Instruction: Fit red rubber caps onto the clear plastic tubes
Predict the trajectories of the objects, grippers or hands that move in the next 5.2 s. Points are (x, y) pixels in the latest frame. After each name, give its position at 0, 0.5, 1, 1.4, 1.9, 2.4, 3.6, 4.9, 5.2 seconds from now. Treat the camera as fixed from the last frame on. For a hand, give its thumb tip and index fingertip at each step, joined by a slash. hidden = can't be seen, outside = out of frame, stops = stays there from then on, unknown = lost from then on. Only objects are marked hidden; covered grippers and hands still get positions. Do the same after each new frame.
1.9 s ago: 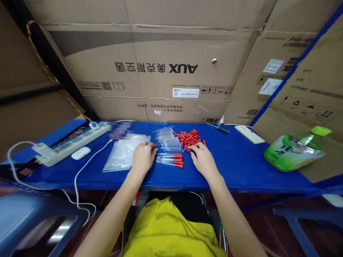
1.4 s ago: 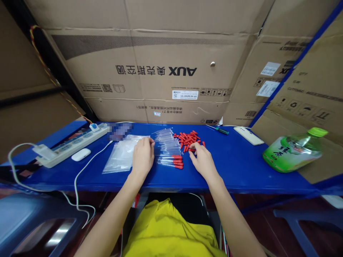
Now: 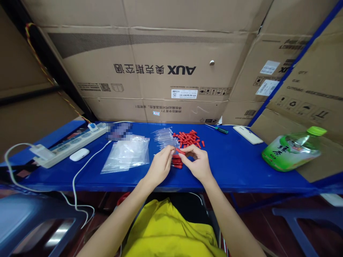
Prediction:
clear plastic tube: (165, 152) (166, 153) (166, 153) (166, 153) (166, 153) (166, 153) hidden hidden (176, 150)
left hand: (173, 152)/(176, 156) (174, 153)/(177, 156) (176, 155)/(179, 157) (175, 154)/(179, 155) (175, 155)/(179, 156) (176, 154)/(179, 157) (175, 155)/(179, 155) (178, 157)/(180, 161) (176, 153)/(179, 153)

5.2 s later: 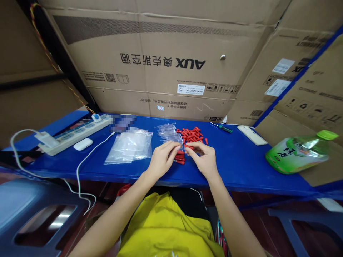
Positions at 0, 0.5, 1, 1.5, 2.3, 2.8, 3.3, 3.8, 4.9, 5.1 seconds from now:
left hand: (180, 148)/(182, 149) (180, 148)/(184, 150) (181, 149)/(183, 150) (180, 149)/(183, 152) (180, 150)/(182, 153) (180, 150)/(183, 152) (179, 150)/(183, 151) (181, 151)/(184, 151) (180, 152)/(180, 155) (181, 154)/(181, 156)
right hand: (185, 149)/(185, 147) (184, 150)/(184, 148) (185, 149)/(184, 147) (185, 150)/(185, 148) (184, 151)/(183, 149) (184, 151)/(183, 150) (185, 150)/(183, 148) (187, 148)/(187, 147) (184, 153)/(184, 152) (184, 155)/(185, 154)

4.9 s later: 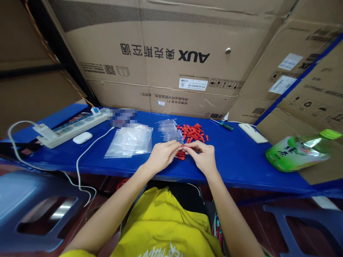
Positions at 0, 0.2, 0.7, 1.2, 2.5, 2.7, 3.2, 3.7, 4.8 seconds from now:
right hand: (184, 148)/(184, 148) (184, 150)/(185, 149) (189, 144)/(191, 141) (189, 146)/(188, 144) (186, 150)/(185, 147) (185, 151)/(184, 148) (189, 147)/(189, 144) stops

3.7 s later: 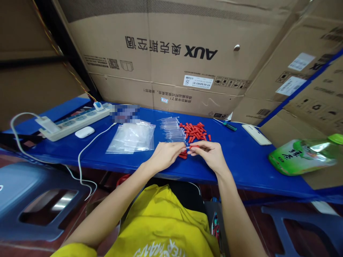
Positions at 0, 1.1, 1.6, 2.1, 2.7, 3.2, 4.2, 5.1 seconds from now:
left hand: (185, 149)/(181, 154) (181, 146)/(182, 146) (182, 147)/(181, 150) (181, 148)/(180, 151) (181, 145)/(181, 143) (181, 146)/(180, 148) (182, 148)/(179, 151) (181, 148)/(181, 148)

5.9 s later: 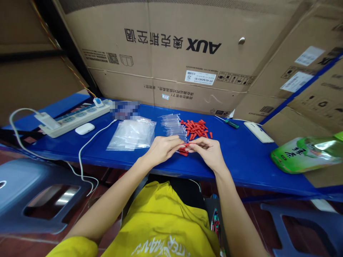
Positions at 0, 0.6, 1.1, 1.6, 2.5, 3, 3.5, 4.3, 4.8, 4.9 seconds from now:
red rubber cap: (188, 144) (193, 141) (183, 137) (175, 133) (169, 132) hidden hidden (173, 134) stops
clear plastic tube: hidden (187, 142) (185, 140) (184, 139) (178, 141) hidden hidden (181, 140) (185, 139) (185, 139)
left hand: (183, 146)/(183, 147) (184, 144)/(184, 145) (188, 136)/(191, 141) (174, 129)/(177, 127) (163, 117)/(174, 124) (153, 121)/(150, 140) (160, 120)/(156, 140) (176, 127)/(175, 129) (179, 135)/(177, 133) (180, 140)/(177, 135)
right hand: (189, 145)/(190, 145) (190, 142)/(191, 142) (186, 141)/(180, 141) (187, 142)/(185, 146) (182, 143)/(181, 155) (170, 151)/(169, 160) (172, 149)/(166, 153) (185, 142)/(185, 148) (189, 142)/(184, 145) (189, 142)/(185, 146)

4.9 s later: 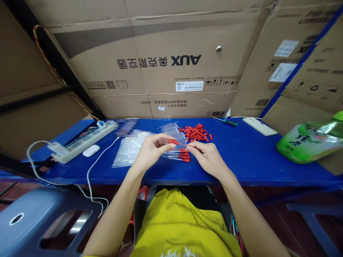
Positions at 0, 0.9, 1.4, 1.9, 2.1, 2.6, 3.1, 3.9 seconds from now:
red rubber cap: (174, 142) (182, 148) (184, 151) (180, 144) (180, 144) (182, 146) (178, 143) (177, 145)
clear plastic tube: (183, 146) (189, 150) (192, 153) (187, 146) (187, 146) (187, 148) (186, 146) (184, 147)
left hand: (178, 147)/(175, 142) (178, 149)/(179, 148) (179, 152)/(183, 153) (180, 143)/(178, 141) (180, 143)/(177, 144) (181, 145)/(176, 144) (180, 147)/(177, 140) (179, 146)/(174, 145)
right hand: (187, 148)/(185, 152) (191, 150)/(193, 159) (193, 149)/(199, 161) (191, 148)/(191, 152) (191, 147)/(189, 149) (189, 150)/(185, 152) (191, 148)/(186, 149) (190, 149)/(185, 151)

